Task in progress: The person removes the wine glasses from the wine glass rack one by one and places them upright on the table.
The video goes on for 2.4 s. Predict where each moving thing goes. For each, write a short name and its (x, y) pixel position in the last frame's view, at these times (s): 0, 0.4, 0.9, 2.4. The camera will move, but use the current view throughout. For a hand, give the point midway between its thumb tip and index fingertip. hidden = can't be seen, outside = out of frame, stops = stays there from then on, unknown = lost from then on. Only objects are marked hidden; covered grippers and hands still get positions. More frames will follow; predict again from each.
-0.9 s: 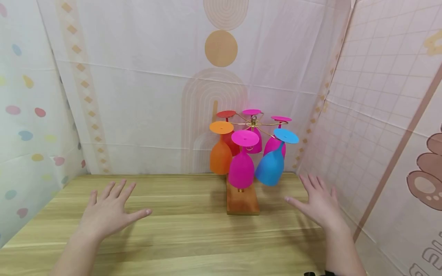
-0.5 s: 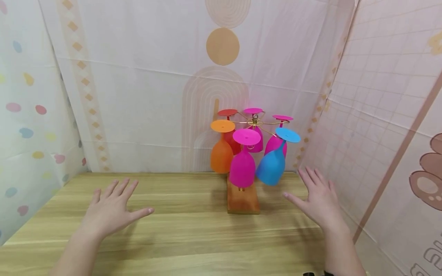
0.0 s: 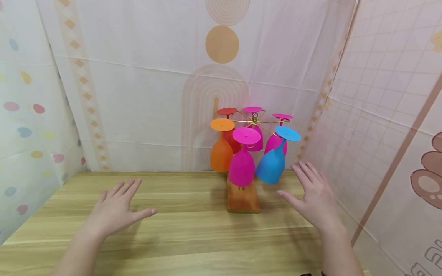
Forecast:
left hand: (138, 193) (140, 192) (142, 190) (158, 188)
right hand: (274, 179) (265, 181) (253, 175) (227, 145)

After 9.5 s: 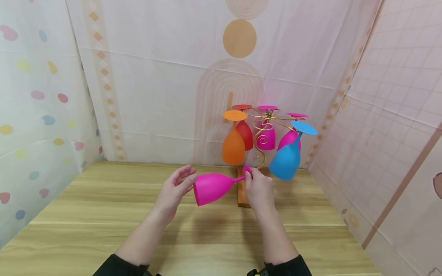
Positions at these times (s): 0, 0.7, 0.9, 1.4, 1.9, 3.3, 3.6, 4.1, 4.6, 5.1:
pink plastic wine glass: (217, 186) (213, 184) (212, 184) (210, 184) (207, 184) (192, 175) (184, 172) (178, 167) (166, 164) (153, 160)
left hand: (185, 170) (184, 170) (185, 170) (189, 173) (190, 175) (179, 168) (173, 164) (167, 160) (156, 156) (144, 150)
right hand: (235, 171) (231, 178) (230, 179) (226, 185) (224, 189) (212, 189) (210, 190) (205, 198) stops

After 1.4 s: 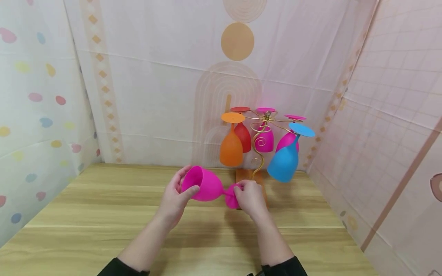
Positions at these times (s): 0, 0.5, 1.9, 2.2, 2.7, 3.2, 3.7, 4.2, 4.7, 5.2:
pink plastic wine glass: (208, 186) (205, 186) (189, 177) (181, 174) (175, 169) (163, 166) (150, 162) (140, 160) (128, 165) (116, 169)
left hand: (186, 175) (188, 177) (177, 170) (170, 166) (164, 162) (153, 158) (141, 152) (131, 150) (117, 153) (105, 155)
right hand: (224, 187) (222, 192) (210, 192) (207, 192) (203, 200) stops

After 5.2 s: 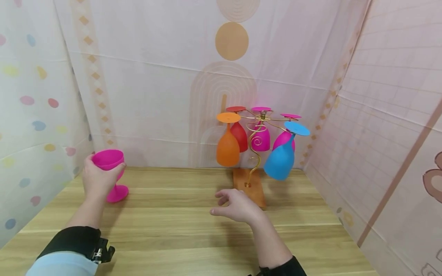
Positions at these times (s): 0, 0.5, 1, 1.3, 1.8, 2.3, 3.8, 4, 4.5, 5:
pink plastic wine glass: (111, 172) (99, 174) (86, 175) (82, 176) stops
left hand: (100, 157) (88, 160) (74, 161) (68, 163) (65, 163) (66, 153) (129, 147) (139, 151) (157, 161) (168, 169)

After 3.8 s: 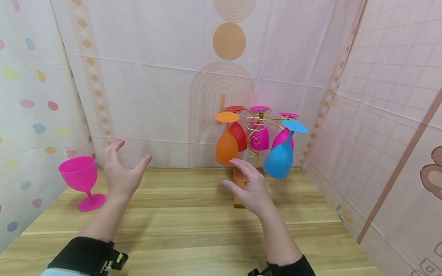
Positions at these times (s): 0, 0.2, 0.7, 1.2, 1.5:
left hand: (129, 148) (139, 152) (156, 161) (168, 169) (171, 173)
right hand: (216, 171) (217, 170) (220, 167) (218, 166) (213, 160)

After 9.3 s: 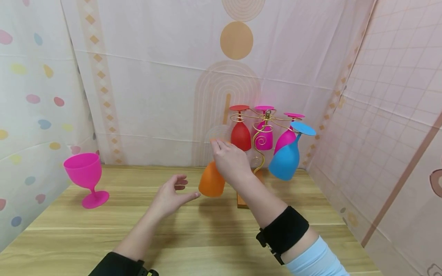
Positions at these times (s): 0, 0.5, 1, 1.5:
orange plastic wine glass: (213, 176) (209, 179) (204, 179) (201, 178)
left hand: (183, 183) (183, 180) (180, 176) (177, 173)
right hand: (204, 148) (212, 150) (218, 156) (220, 162)

